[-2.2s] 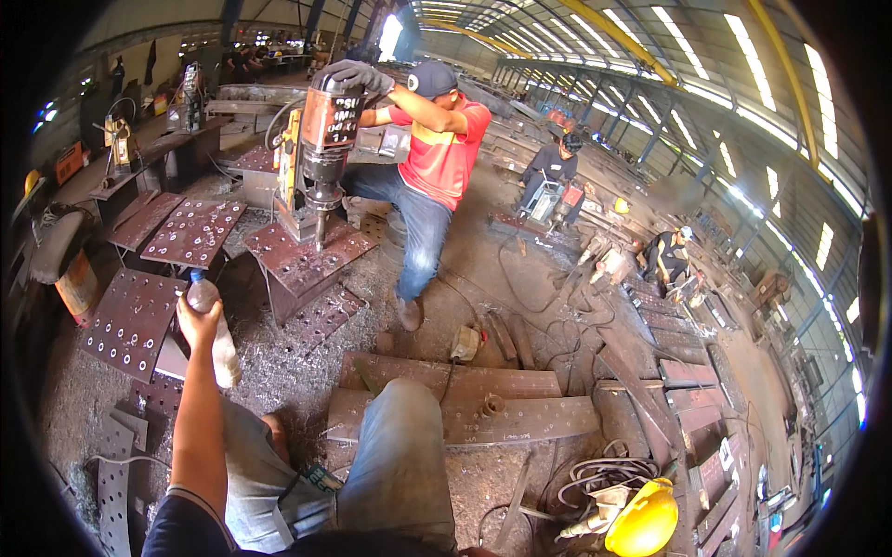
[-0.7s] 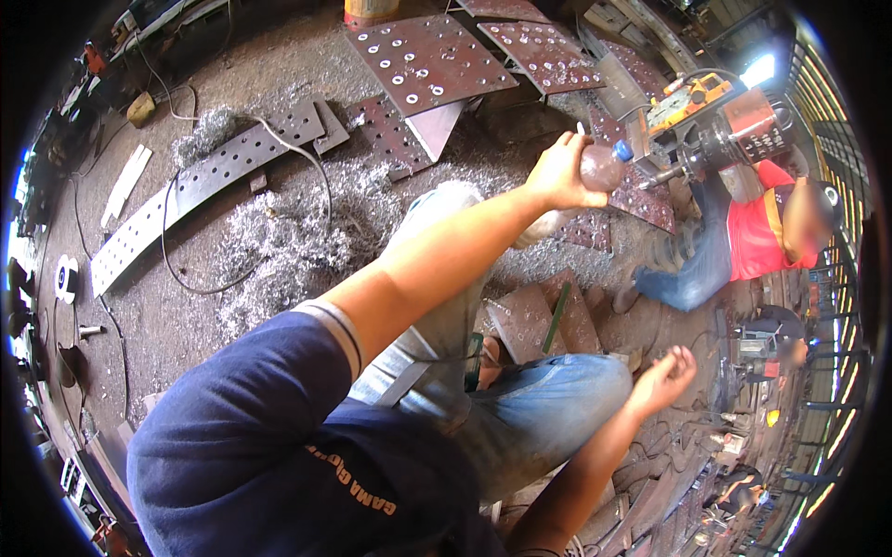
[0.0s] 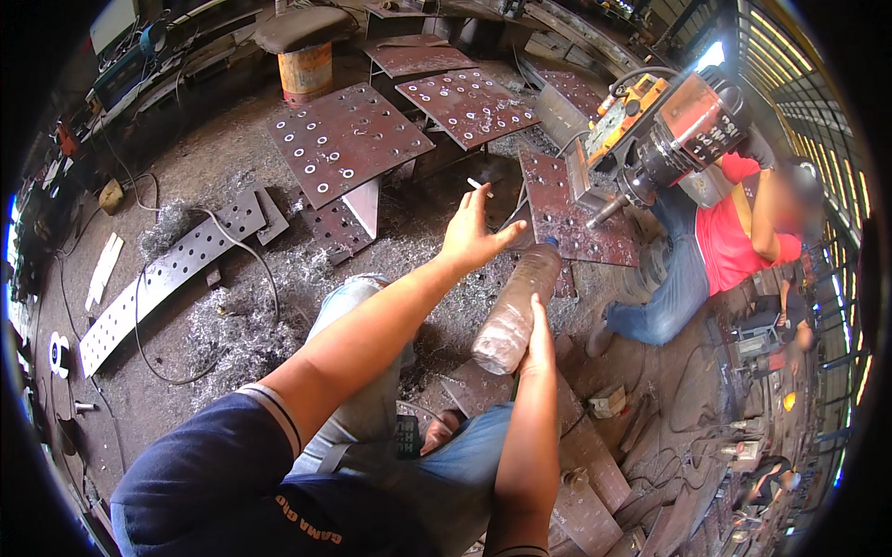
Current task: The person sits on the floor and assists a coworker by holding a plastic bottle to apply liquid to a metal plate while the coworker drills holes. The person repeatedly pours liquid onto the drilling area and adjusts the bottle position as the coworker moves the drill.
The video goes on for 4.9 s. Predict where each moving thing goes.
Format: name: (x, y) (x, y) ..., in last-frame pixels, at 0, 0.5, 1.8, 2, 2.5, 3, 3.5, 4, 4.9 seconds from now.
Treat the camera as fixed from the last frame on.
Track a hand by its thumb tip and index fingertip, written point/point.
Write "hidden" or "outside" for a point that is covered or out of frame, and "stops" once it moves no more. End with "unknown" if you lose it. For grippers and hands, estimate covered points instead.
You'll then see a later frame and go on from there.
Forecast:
plastic bottle with blue cap: (517, 309) (556, 282) (576, 277) (577, 282) (557, 291) (559, 282) stops
white cigarette: (478, 187) (500, 199) hidden hidden hidden hidden hidden hidden hidden
left hand: (523, 231)/(484, 186) (527, 242)/(507, 200) (494, 268)/(500, 256) (486, 272)/(491, 258) (484, 247)/(480, 233) (493, 254)/(491, 241) (497, 255)/(498, 244) stops
right hand: (537, 294)/(517, 299) (569, 268)/(557, 273) (577, 281)/(587, 285) (579, 284)/(578, 286) (574, 285)/(550, 287) (571, 278)/(553, 281) (565, 279)/(555, 283) stops

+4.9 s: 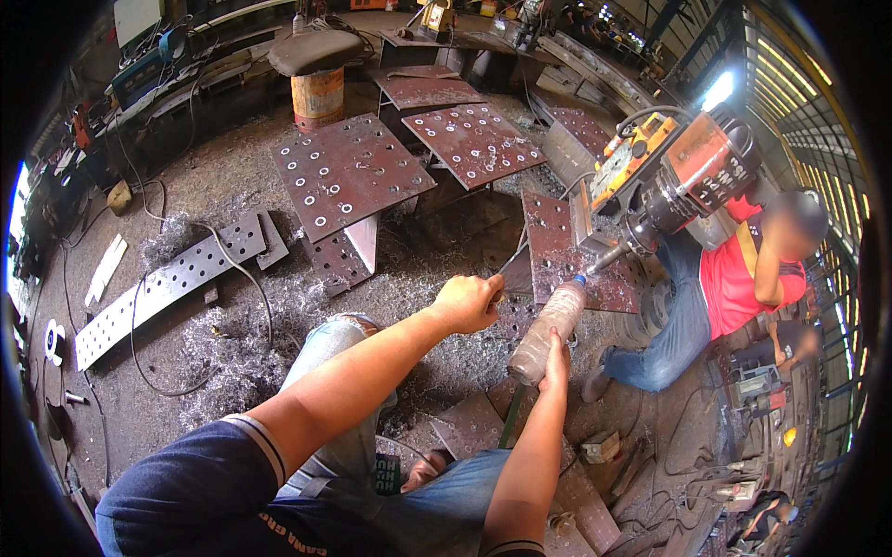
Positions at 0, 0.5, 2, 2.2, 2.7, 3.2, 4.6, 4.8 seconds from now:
left hand: (489, 306)/(493, 294) (489, 308)/(493, 295) (471, 340)/(478, 333) (469, 360)/(478, 356) (450, 431)/(458, 428) (449, 422)/(456, 419) (457, 413)/(460, 408) (456, 413)/(460, 407)

